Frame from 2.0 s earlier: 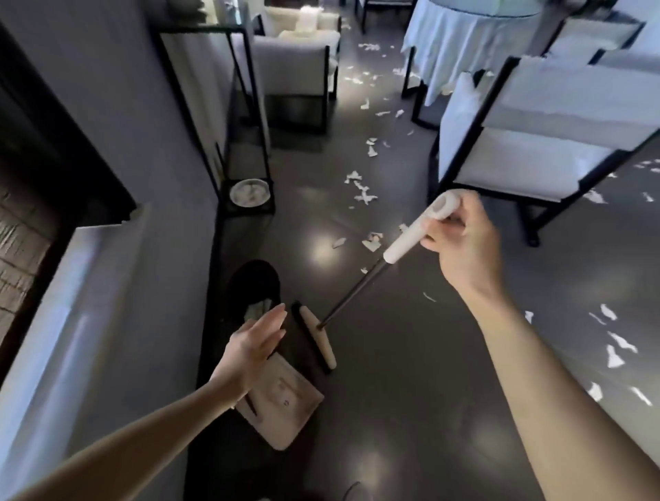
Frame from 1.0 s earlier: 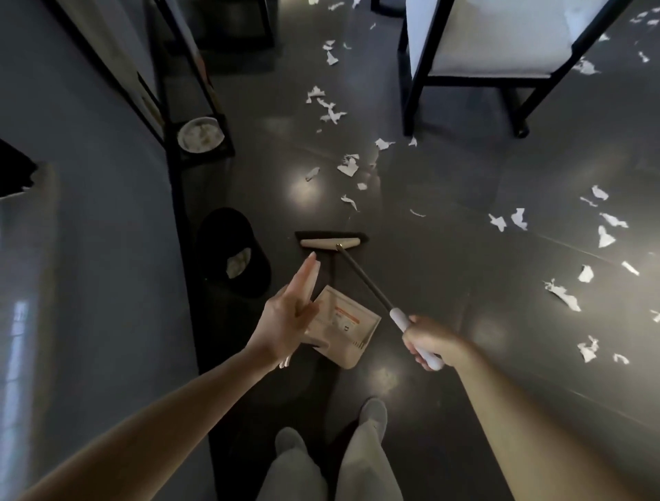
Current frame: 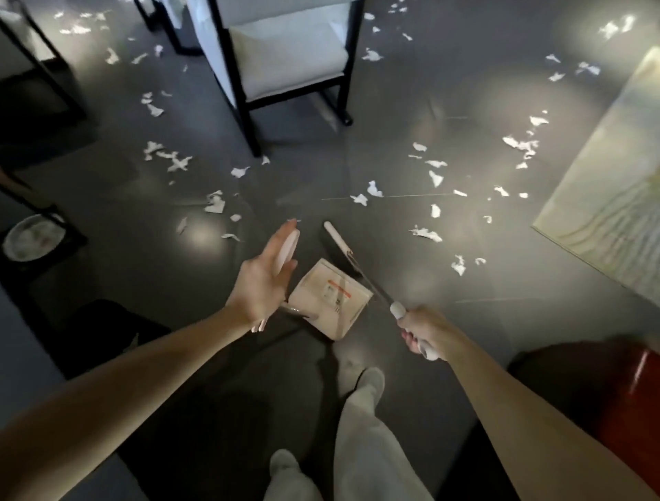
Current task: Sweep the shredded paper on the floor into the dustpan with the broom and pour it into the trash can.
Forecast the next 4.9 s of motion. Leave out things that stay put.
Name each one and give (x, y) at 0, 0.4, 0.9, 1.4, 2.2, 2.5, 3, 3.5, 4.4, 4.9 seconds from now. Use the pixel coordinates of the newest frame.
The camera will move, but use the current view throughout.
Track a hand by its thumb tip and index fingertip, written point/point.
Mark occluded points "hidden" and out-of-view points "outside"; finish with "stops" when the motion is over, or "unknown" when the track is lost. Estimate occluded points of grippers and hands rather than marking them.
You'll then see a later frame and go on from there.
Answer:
broom with metal shaft and white grip: (371, 283) (472, 131) outside outside outside outside outside outside outside outside
beige long-handled dustpan: (328, 299) (449, 149) (486, 6) outside outside outside outside outside outside outside
left hand: (295, 257)/(296, 217) (412, 91)/(423, 49) outside outside outside outside outside outside outside outside
right hand: (402, 325)/(396, 325) (485, 200)/(475, 191) (516, 46)/(517, 35) outside outside outside outside outside outside outside

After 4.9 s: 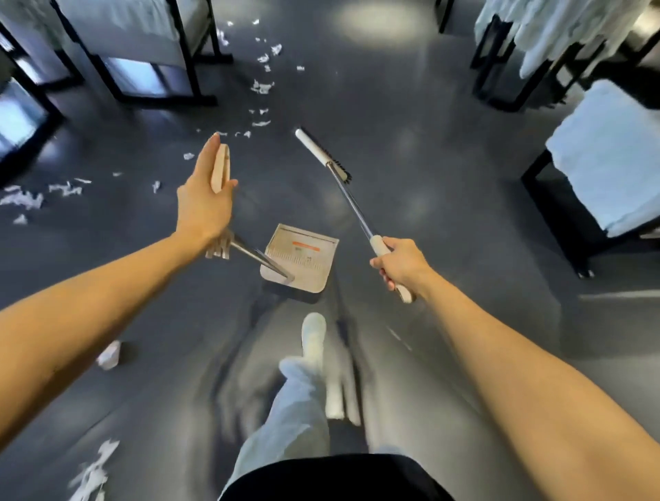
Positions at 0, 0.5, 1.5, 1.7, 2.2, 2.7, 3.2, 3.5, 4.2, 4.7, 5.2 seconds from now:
broom with metal shaft and white grip: (353, 205) (360, 44) outside outside outside outside outside outside outside outside outside
beige long-handled dustpan: (299, 258) (324, 59) outside outside outside outside outside outside outside outside outside
left hand: (231, 182)/(216, 133) (301, 4)/outside outside outside outside outside outside outside outside outside outside
right hand: (374, 263)/(369, 247) (375, 78)/(374, 77) outside outside outside outside outside outside outside outside outside

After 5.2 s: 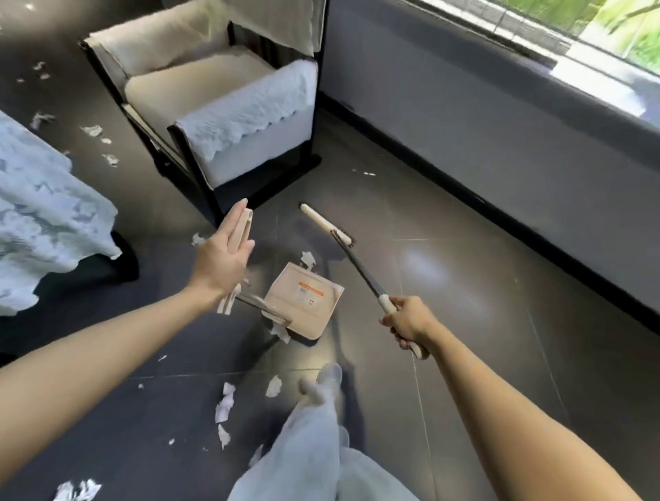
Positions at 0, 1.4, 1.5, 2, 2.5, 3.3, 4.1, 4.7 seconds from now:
broom with metal shaft and white grip: (360, 267) (236, 414) (233, 383) (188, 229) (167, 232) (115, 491) outside outside
beige long-handled dustpan: (302, 302) outside (115, 478) (111, 291) (85, 267) outside outside outside
small white paper scrap: (197, 240) (197, 240) (197, 240) (197, 240) (217, 282) (257, 366) (283, 369) (216, 465)
left hand: (249, 240)/(243, 198) outside outside (14, 277)/outside (10, 271)/outside outside outside outside
right hand: (385, 319)/(383, 298) (270, 466)/(269, 442) (266, 433)/(267, 410) (217, 253)/(220, 242) (203, 245)/(199, 243) outside outside outside

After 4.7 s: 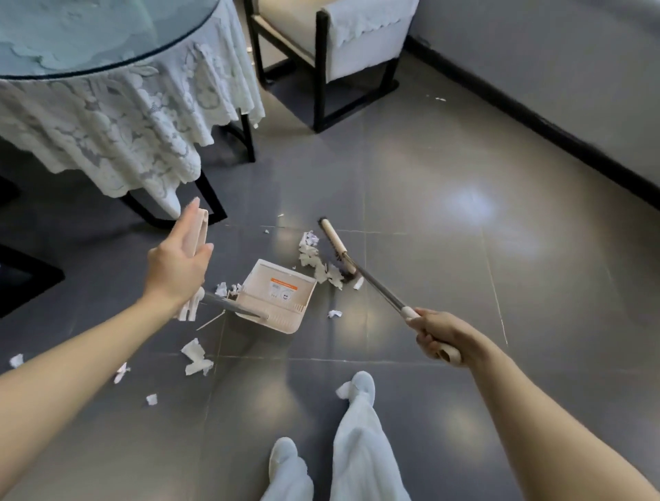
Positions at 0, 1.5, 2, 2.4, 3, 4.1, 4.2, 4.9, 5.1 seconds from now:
broom with metal shaft and white grip: (376, 285) (409, 351) (437, 395) outside outside outside outside outside outside
beige long-handled dustpan: (274, 296) (321, 365) (328, 408) outside outside outside outside outside outside
rounded white paper scrap: (343, 390) (343, 390) (343, 390) (343, 390) (343, 390) (343, 390) (343, 390) outside outside
left hand: (208, 246)/(196, 199) (261, 287)/(256, 232) (257, 326)/(252, 269) outside/(173, 459) outside outside outside outside (177, 489)/(178, 435)
right hand: (408, 322)/(399, 311) (433, 399)/(423, 386) (450, 451)/(445, 439) outside outside outside outside outside outside

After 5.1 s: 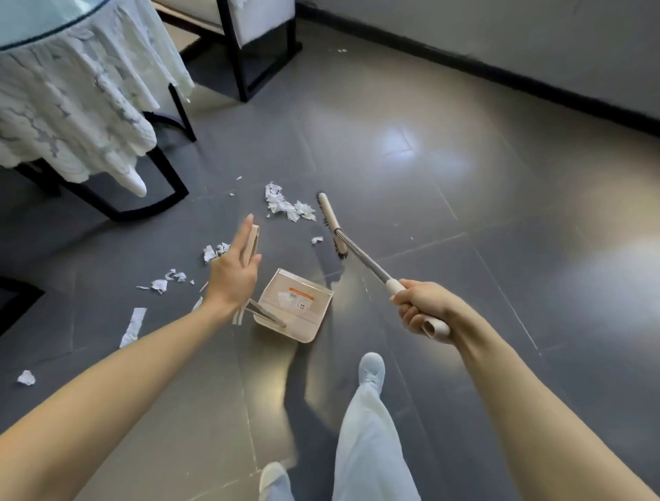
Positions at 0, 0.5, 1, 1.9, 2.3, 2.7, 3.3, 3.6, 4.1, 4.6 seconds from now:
broom with metal shaft and white grip: (363, 257) (361, 162) (343, 171) (296, 116) (318, 140) (294, 116) (252, 103) (231, 136) (175, 240) (168, 187)
beige long-handled dustpan: (293, 306) (313, 213) (307, 180) (285, 143) (284, 150) (270, 151) (228, 122) (197, 143) (84, 266) (51, 253)
small white paper scrap: (304, 211) (304, 211) (305, 150) hidden hidden hidden hidden hidden hidden hidden
crumpled white paper scrap: (274, 196) (274, 196) (274, 196) (275, 200) (289, 233) hidden hidden hidden hidden hidden
rounded white paper scrap: (285, 300) (306, 210) (301, 178) hidden hidden hidden hidden hidden hidden hidden
left hand: (258, 254)/(247, 213) (279, 180)/(261, 150) (276, 141)/(261, 112) (243, 131)/(219, 104) (242, 128)/(222, 102) (224, 128)/(200, 102) (176, 118)/(151, 84) (121, 141)/(94, 96) outside outside
right hand: (394, 301)/(385, 285) (387, 197)/(378, 189) (374, 200)/(374, 195) (335, 127)/(326, 130) (371, 135)/(352, 141) (348, 123)/(331, 119) (281, 110)/(279, 113) (266, 140)/(258, 146) (222, 245)/(211, 251) (211, 205)/(205, 202)

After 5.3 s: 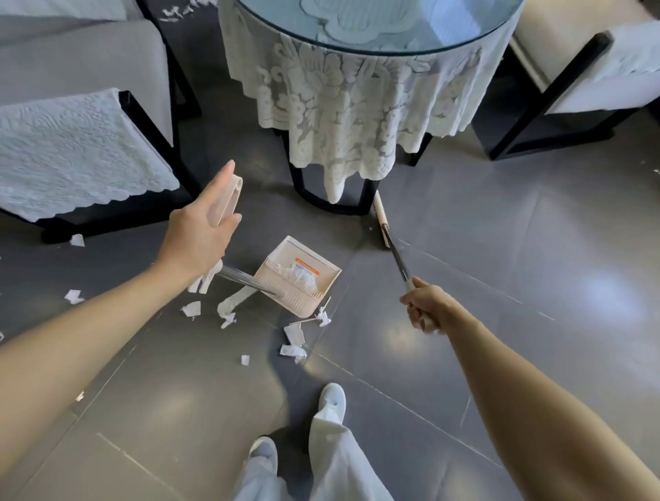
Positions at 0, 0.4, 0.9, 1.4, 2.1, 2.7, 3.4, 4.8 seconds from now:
broom with metal shaft and white grip: (398, 258) (378, 288) (276, 383) (250, 473) (210, 480) outside outside (26, 413)
beige long-handled dustpan: (297, 277) (253, 281) (93, 392) outside outside outside outside outside
long white paper strip: (236, 301) (236, 301) (236, 301) (236, 301) (236, 301) (236, 301) (236, 301) (199, 327)
folded white paper scrap: (294, 342) (294, 342) (294, 342) (294, 342) (294, 342) (242, 386) (248, 395) hidden
small crumpled white paper wad: (282, 279) (282, 279) (282, 279) (282, 279) (282, 279) (282, 279) (282, 279) outside
left hand: (234, 215)/(225, 161) (177, 217)/(162, 161) (8, 301)/outside outside outside (11, 432)/(8, 387) (26, 458)/(25, 415) outside
right hand: (409, 305)/(405, 283) (390, 335)/(390, 307) (310, 468)/(313, 411) outside/(271, 495) outside outside outside (36, 499)/(53, 448)

